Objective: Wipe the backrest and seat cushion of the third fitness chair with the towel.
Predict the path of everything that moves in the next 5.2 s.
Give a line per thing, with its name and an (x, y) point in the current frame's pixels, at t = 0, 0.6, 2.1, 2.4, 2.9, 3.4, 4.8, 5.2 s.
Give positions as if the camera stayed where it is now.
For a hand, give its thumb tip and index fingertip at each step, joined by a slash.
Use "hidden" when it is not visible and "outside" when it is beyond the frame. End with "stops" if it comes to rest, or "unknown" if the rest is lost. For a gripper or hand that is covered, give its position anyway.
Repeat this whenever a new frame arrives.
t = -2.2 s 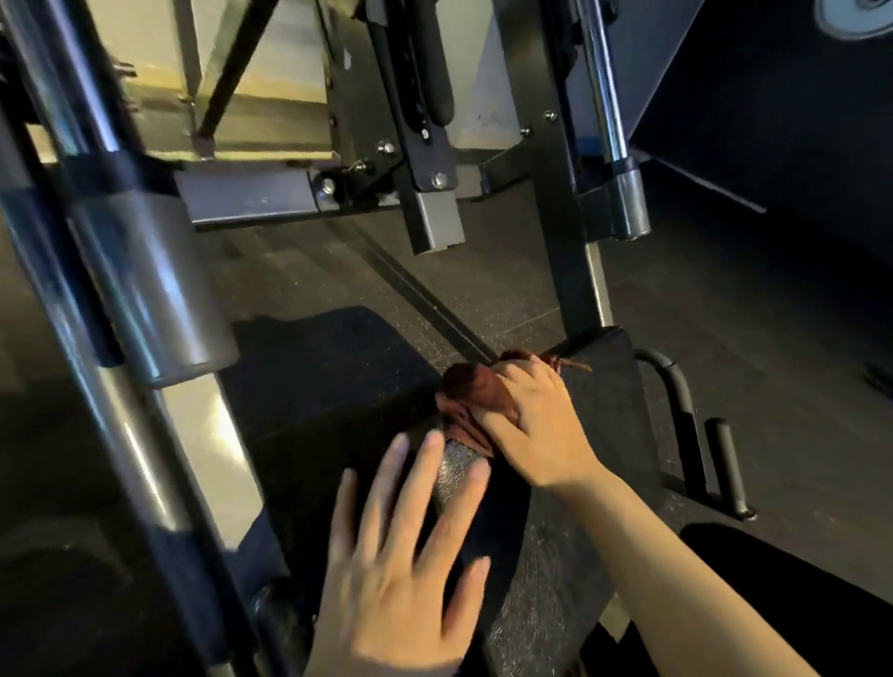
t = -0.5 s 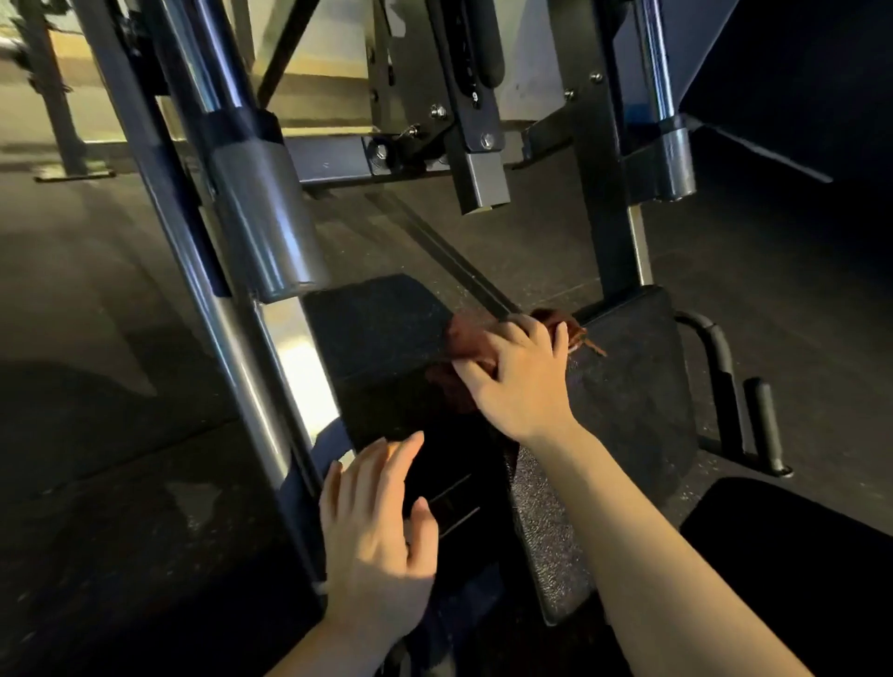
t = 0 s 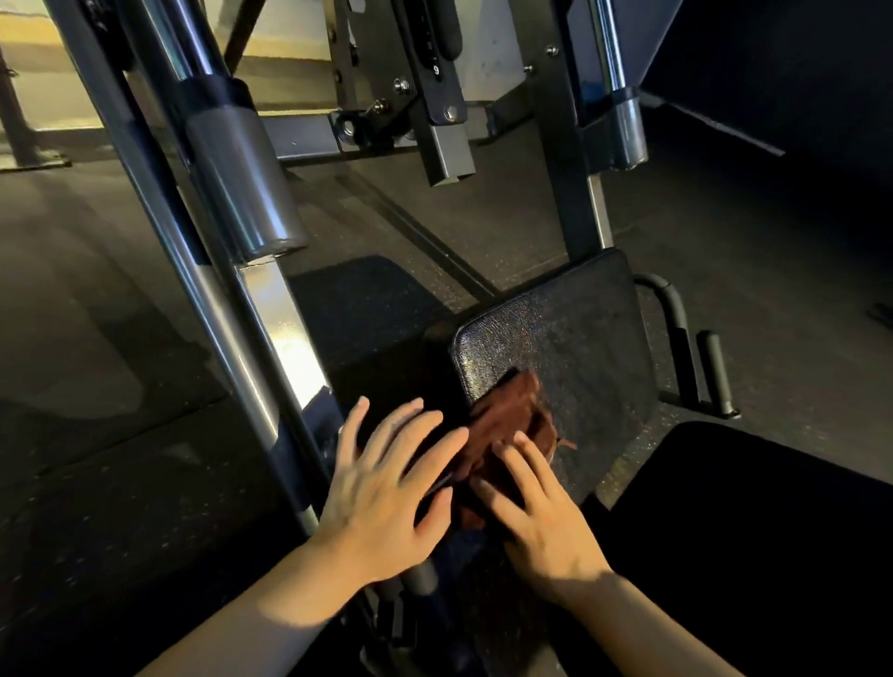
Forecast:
dark reddish-brown towel: (505, 433) (496, 362) (627, 337) (583, 434) (582, 438) (620, 395) outside hidden
left hand: (443, 487)/(457, 428) (439, 517)/(453, 485) (454, 502)/(465, 464) (450, 503)/(459, 460) (463, 515)/(479, 485) (460, 524)/(477, 482) unknown
right hand: (507, 517)/(477, 475) (470, 387)/(488, 356) (617, 331)/(651, 333) (527, 447)/(574, 408) (551, 440)/(588, 411) (593, 398)/(631, 388) outside unknown

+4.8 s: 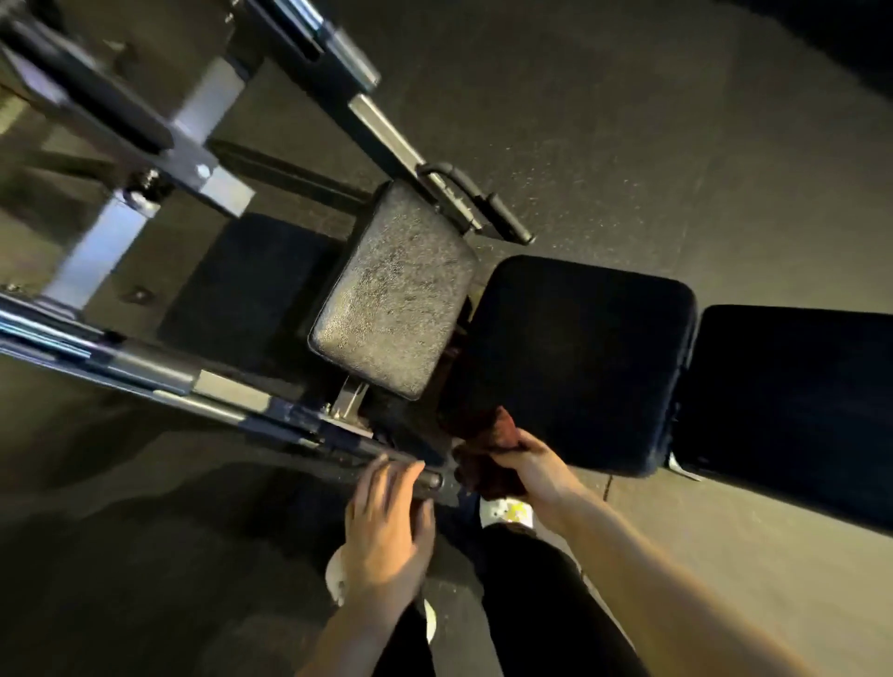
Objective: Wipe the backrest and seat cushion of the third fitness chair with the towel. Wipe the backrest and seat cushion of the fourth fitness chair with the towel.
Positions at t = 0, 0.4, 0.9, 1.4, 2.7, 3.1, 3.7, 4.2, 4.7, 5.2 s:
dark reddish-brown towel: (490, 458) (746, 609) outside hidden hidden hidden hidden hidden hidden hidden
left hand: (422, 502)/(416, 464) (774, 644)/(685, 538) unknown
right hand: (493, 465)/(482, 441) (750, 580)/(681, 561) outside unknown

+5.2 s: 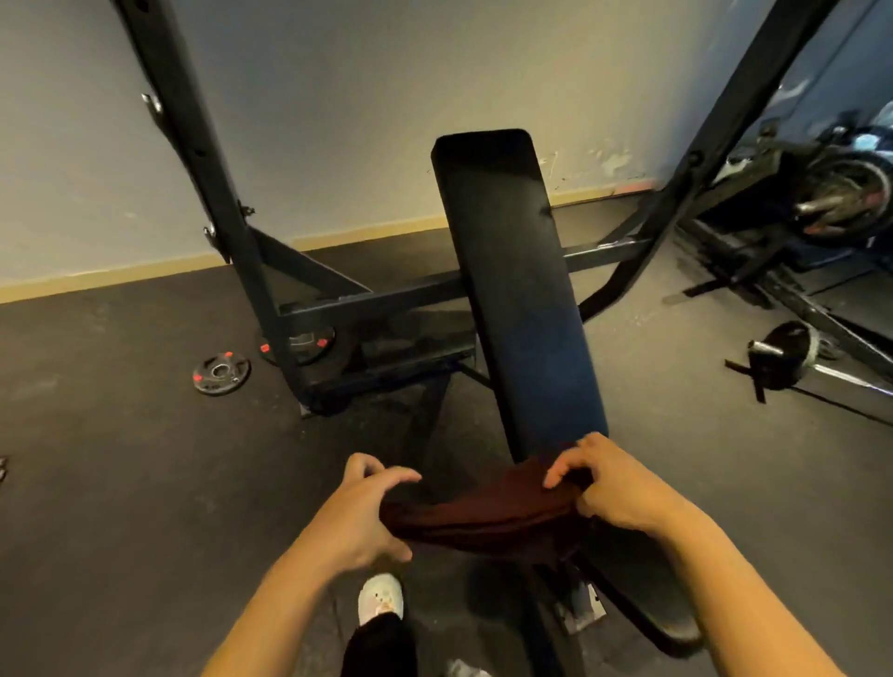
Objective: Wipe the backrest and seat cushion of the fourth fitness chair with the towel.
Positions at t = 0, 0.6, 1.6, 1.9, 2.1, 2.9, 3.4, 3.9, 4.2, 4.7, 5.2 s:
dark reddish-brown towel: (491, 514) (469, 286) (466, 134) (472, 143) (466, 139) (489, 134) (497, 144) (478, 141) (464, 145) (482, 139) (477, 149)
left hand: (409, 554)/(421, 473) (406, 288)/(406, 289) (419, 119)/(421, 121) (420, 139)/(420, 140) (427, 130)/(427, 131) (461, 130)/(463, 122) (464, 134)/(463, 130) (440, 120)/(437, 119) (424, 129)/(421, 131) (434, 128)/(436, 132) (478, 165)/(484, 155)
right hand: (581, 510)/(543, 492) (535, 245)/(526, 249) (512, 99)/(515, 99) (429, 151)/(435, 149) (444, 135)/(450, 140) (448, 131)/(451, 144) (496, 119)/(502, 136) (439, 136)/(443, 143) (439, 141)/(447, 143) (459, 134)/(466, 139) (477, 136)/(485, 136)

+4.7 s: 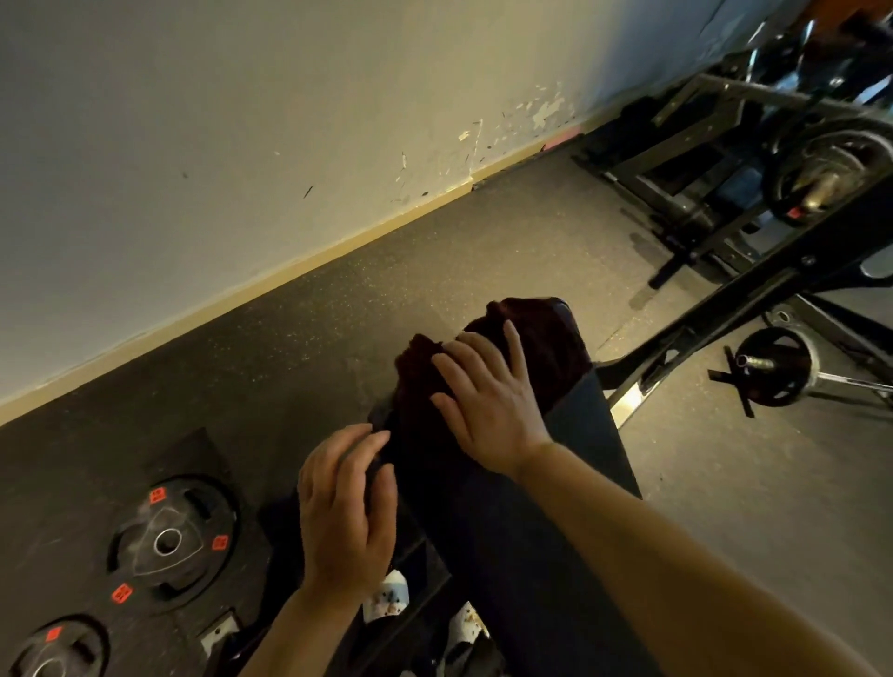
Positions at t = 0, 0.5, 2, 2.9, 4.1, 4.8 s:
dark reddish-brown towel: (488, 377) (474, 387) (494, 375) (495, 385) (520, 369) (527, 345)
left hand: (385, 456)/(383, 427) (506, 477)/(514, 446) (504, 467)/(494, 433) (502, 471)/(492, 433) (542, 493)/(498, 471) (536, 494)/(496, 473)
right hand: (435, 386)/(440, 358) (476, 373)/(477, 329) (500, 356)/(491, 321) (492, 366)/(486, 325) (526, 379)/(541, 314) (526, 346)/(516, 295)

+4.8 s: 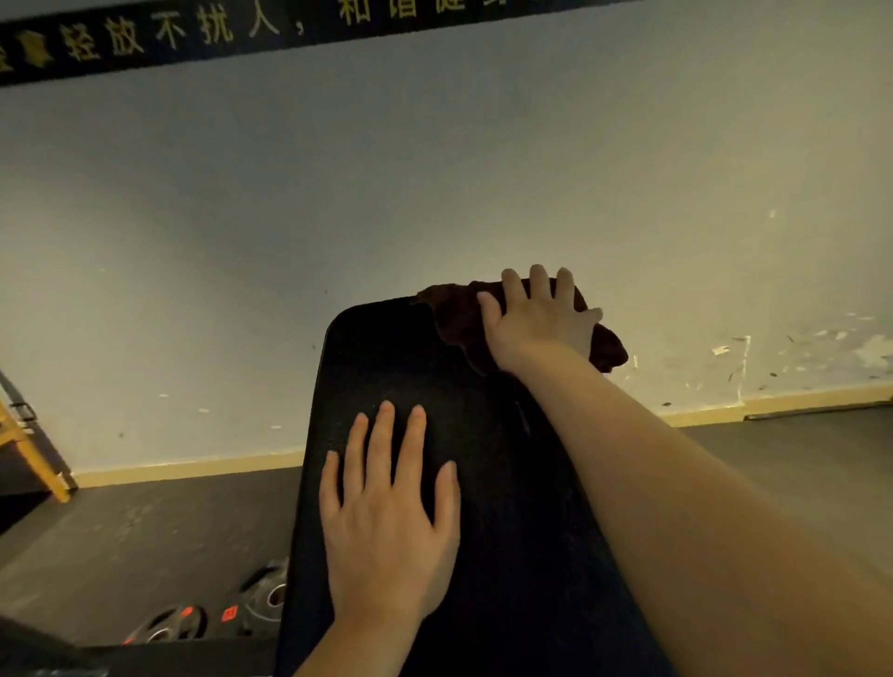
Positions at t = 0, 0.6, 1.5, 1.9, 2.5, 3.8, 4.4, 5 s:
dark reddish-brown towel: (519, 327) (547, 371) (590, 447) (568, 404) (610, 558) outside outside outside
left hand: (440, 465)/(410, 417) (446, 464)/(413, 413) (449, 469)/(414, 414) (449, 464)/(414, 405) (456, 466)/(414, 406) outside/(473, 611) outside/(471, 600) outside/(472, 602)
right hand: (486, 292)/(509, 270) (522, 351)/(567, 305) (546, 426)/(589, 371) (523, 327)/(567, 289) (577, 524)/(592, 470) outside/(674, 632) outside outside

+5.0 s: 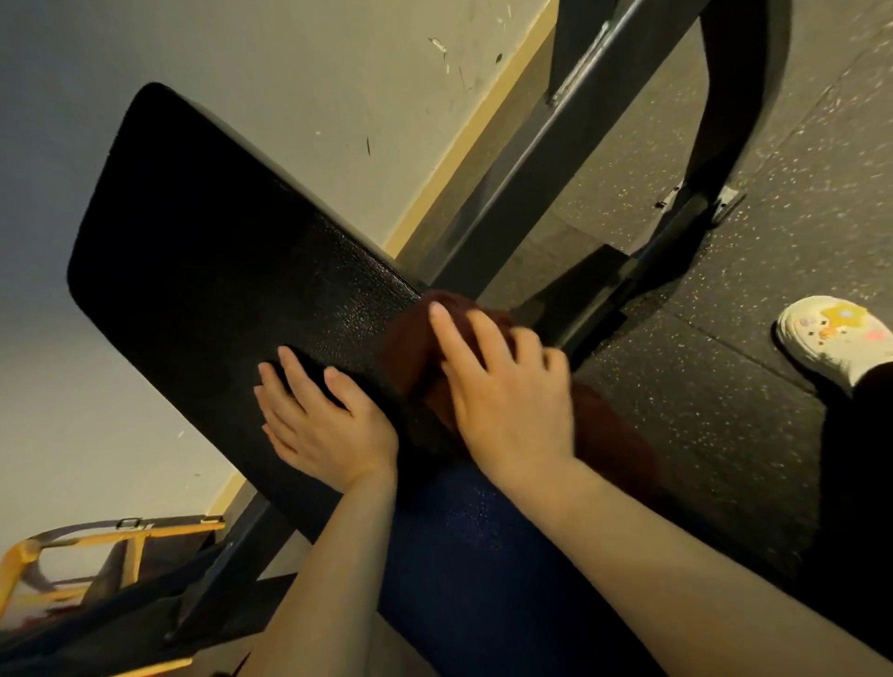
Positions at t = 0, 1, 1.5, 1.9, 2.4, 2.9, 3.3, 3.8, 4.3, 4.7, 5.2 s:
dark reddish-brown towel: (502, 398) (636, 500) (771, 623) (799, 640) (559, 439) (576, 463) (372, 343) (223, 221) (159, 293) (162, 291) (102, 307)
left hand: (324, 376)/(276, 355) (464, 465)/(407, 443) (452, 462)/(395, 444) unknown
right hand: (454, 367)/(448, 306) (585, 472)/(580, 411) (740, 629)/(738, 551) (770, 631)/(778, 558) (515, 430)/(510, 370) (556, 470)/(545, 401) (363, 364)/(341, 317) (194, 238)/(170, 202) (121, 366)/(97, 352) (144, 336)/(113, 311) (176, 319)/(161, 287)

